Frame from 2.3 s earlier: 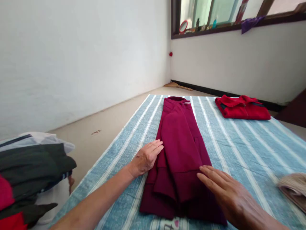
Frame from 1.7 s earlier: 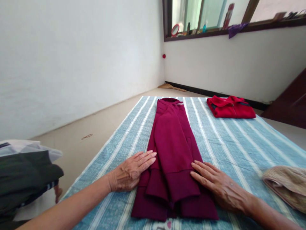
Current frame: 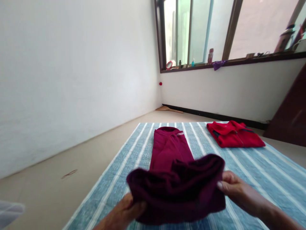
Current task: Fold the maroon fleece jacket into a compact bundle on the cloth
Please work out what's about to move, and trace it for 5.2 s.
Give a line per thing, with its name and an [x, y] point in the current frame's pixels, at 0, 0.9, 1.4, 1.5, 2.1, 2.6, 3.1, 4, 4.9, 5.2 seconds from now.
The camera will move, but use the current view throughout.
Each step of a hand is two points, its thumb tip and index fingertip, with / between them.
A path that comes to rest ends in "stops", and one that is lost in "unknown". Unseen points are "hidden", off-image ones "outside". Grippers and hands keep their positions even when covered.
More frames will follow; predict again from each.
maroon fleece jacket: [174, 179] [175, 168] [177, 168] [177, 168] [176, 166] [176, 169] [176, 168] stops
left hand: [146, 194]/[158, 190] [160, 176]/[161, 165] [156, 177]/[159, 165] [158, 176]/[160, 166] [158, 171]/[157, 161] [156, 174]/[156, 167] [172, 162]/[176, 155] [153, 162]/[159, 154] [150, 177]/[154, 158] [150, 167]/[156, 156]
right hand: [214, 184]/[212, 190] [196, 172]/[191, 163] [195, 167]/[191, 158] [196, 167]/[191, 157] [194, 164]/[191, 156] [193, 166]/[190, 157] [187, 158]/[185, 150] [205, 168]/[197, 159] [200, 180]/[193, 157] [197, 171]/[191, 154]

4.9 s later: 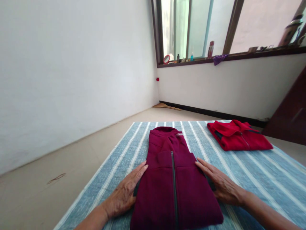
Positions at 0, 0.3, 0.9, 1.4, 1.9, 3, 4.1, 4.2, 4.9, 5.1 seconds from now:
maroon fleece jacket: [173, 180] [173, 180] [173, 179] [177, 208] [172, 202] [172, 191] outside outside outside outside
left hand: [143, 192]/[148, 168] [144, 179]/[151, 164] [150, 178]/[156, 164] unknown
right hand: [203, 193]/[195, 164] [200, 182]/[192, 162] [197, 179]/[189, 162] outside [202, 181]/[199, 190] [194, 173]/[197, 176] outside/[224, 227] outside/[226, 225] outside outside

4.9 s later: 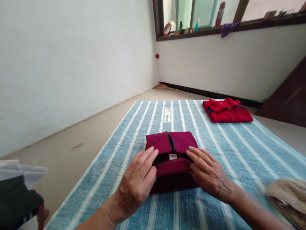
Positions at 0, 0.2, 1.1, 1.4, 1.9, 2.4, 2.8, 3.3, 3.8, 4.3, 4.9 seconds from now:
left hand: [154, 173]/[157, 174] [149, 182]/[155, 182] [155, 177]/[158, 164] [157, 154]/[161, 149] [154, 146]/[157, 145] [154, 140]/[154, 141] [156, 143]/[155, 137] [183, 176]/[185, 183] [184, 178]/[188, 179] [188, 186]/[187, 190] [158, 158]/[159, 142]
right hand: [192, 170]/[188, 171] [194, 182]/[185, 179] [190, 170]/[187, 156] [182, 150]/[179, 149] [183, 136]/[182, 137] [187, 136]/[184, 138] [188, 139]/[186, 136] [189, 139]/[188, 137] [194, 138]/[195, 130] [185, 148]/[180, 146] [185, 151]/[180, 146]

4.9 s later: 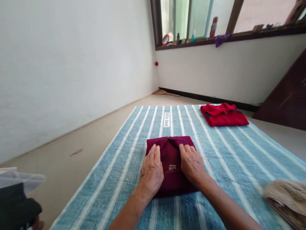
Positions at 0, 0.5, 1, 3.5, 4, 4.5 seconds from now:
maroon fleece jacket: [171, 166] [172, 166] [168, 168] [181, 185] [181, 186] [183, 184]
left hand: [158, 162]/[160, 146] [157, 158]/[159, 143] [156, 146]/[157, 143] unknown
right hand: [185, 154]/[180, 149] [184, 155]/[180, 149] [181, 154]/[180, 144] [177, 150]/[176, 150] [180, 155]/[180, 154] [197, 149]/[194, 150]

